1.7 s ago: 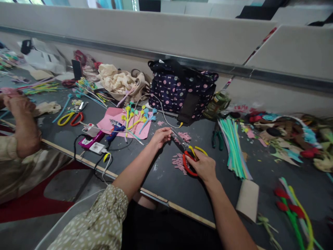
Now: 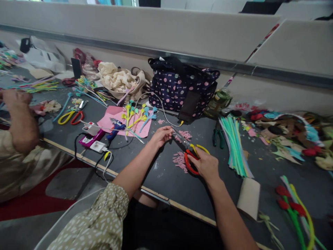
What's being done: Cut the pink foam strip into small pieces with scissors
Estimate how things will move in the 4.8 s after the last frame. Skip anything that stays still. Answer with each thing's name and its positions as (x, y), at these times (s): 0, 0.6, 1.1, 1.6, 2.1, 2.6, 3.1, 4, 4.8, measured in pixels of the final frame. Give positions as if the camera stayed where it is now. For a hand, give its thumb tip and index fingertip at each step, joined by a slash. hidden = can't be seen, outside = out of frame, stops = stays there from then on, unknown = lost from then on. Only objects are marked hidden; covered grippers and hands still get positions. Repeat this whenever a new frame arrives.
pink foam strip: hidden hidden hidden (162, 123) (169, 127) (173, 130) (174, 131) stops
left hand: (175, 130)/(172, 128) (173, 128)/(171, 127) (167, 123)/(165, 123) (165, 122)/(162, 122) (171, 126)/(167, 124) (175, 128)/(172, 126) stops

